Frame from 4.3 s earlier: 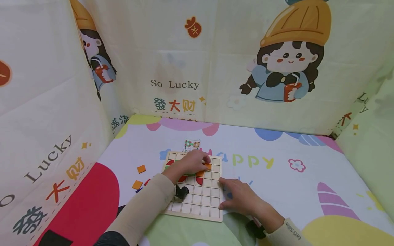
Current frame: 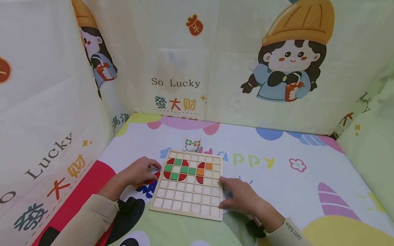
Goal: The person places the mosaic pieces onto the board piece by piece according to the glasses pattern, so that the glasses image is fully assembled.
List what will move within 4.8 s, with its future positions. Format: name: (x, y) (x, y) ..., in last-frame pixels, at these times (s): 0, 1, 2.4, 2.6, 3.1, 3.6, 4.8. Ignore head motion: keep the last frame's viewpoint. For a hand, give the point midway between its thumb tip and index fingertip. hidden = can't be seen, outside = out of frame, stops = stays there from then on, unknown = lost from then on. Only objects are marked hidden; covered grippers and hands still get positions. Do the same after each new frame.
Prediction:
red quarter-circle tile: (157, 174) (156, 171) (186, 162) (194, 163) (211, 166) (217, 166) (218, 168)
left hand: (158, 176) (154, 174) (184, 165) (192, 166) (210, 167) (216, 168) (217, 168)

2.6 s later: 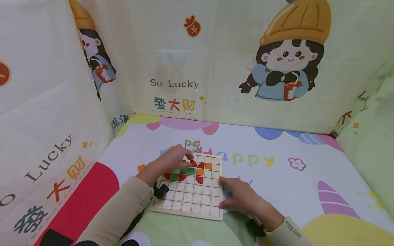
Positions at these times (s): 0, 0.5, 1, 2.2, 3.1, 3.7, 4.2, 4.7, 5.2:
red quarter-circle tile: (193, 163) (211, 166) (217, 167) stops
left hand: (192, 166) (209, 167) (215, 168) (217, 168) (202, 164) (181, 166) (164, 165) (149, 165) (141, 169)

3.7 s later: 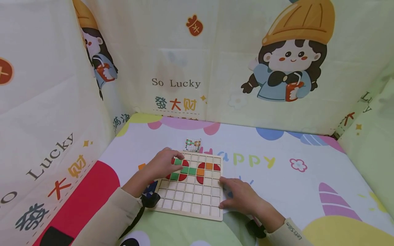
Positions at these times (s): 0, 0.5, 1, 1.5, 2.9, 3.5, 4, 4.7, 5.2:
orange square tile: (142, 167) (142, 167) (143, 167) (143, 167) (145, 165) (164, 162) (186, 162) (208, 168) (214, 173)
left hand: (182, 166) (165, 164) (149, 165) (142, 168) (140, 168) (159, 164) (182, 164) (206, 170) (213, 174)

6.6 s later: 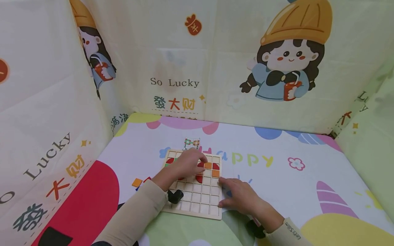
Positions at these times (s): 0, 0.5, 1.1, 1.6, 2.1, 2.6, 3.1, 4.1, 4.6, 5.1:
red quarter-circle tile: (147, 180) (147, 180) (147, 180) (147, 180) (149, 181) (149, 179) (150, 176) (180, 176) (197, 178) (208, 179)
left hand: (206, 169) (191, 167) (168, 165) (153, 171) (147, 180) (146, 182) (148, 180) (177, 180) (195, 182) (207, 183)

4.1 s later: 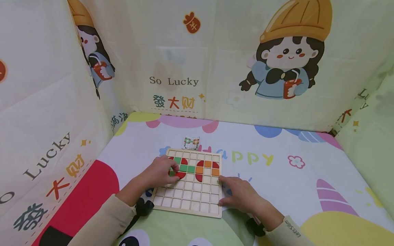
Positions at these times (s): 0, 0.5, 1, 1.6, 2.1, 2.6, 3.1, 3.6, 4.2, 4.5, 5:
red quarter-circle tile: (180, 175) (197, 177) (207, 178) (212, 178) stops
left hand: (177, 179) (195, 181) (207, 182) (212, 182) (211, 181) (213, 182) (213, 180) (202, 171) (183, 164) (172, 164) (151, 168)

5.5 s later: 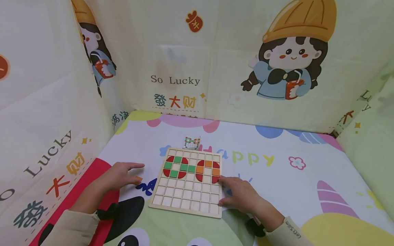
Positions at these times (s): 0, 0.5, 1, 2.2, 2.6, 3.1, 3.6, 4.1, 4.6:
orange square tile: (138, 181) (138, 180) (139, 178) (166, 168) (179, 168) (191, 168) (202, 172) (208, 178) (209, 178)
left hand: (141, 177) (137, 184) (137, 182) (166, 171) (180, 171) (192, 171) (203, 175) (209, 180) (209, 182)

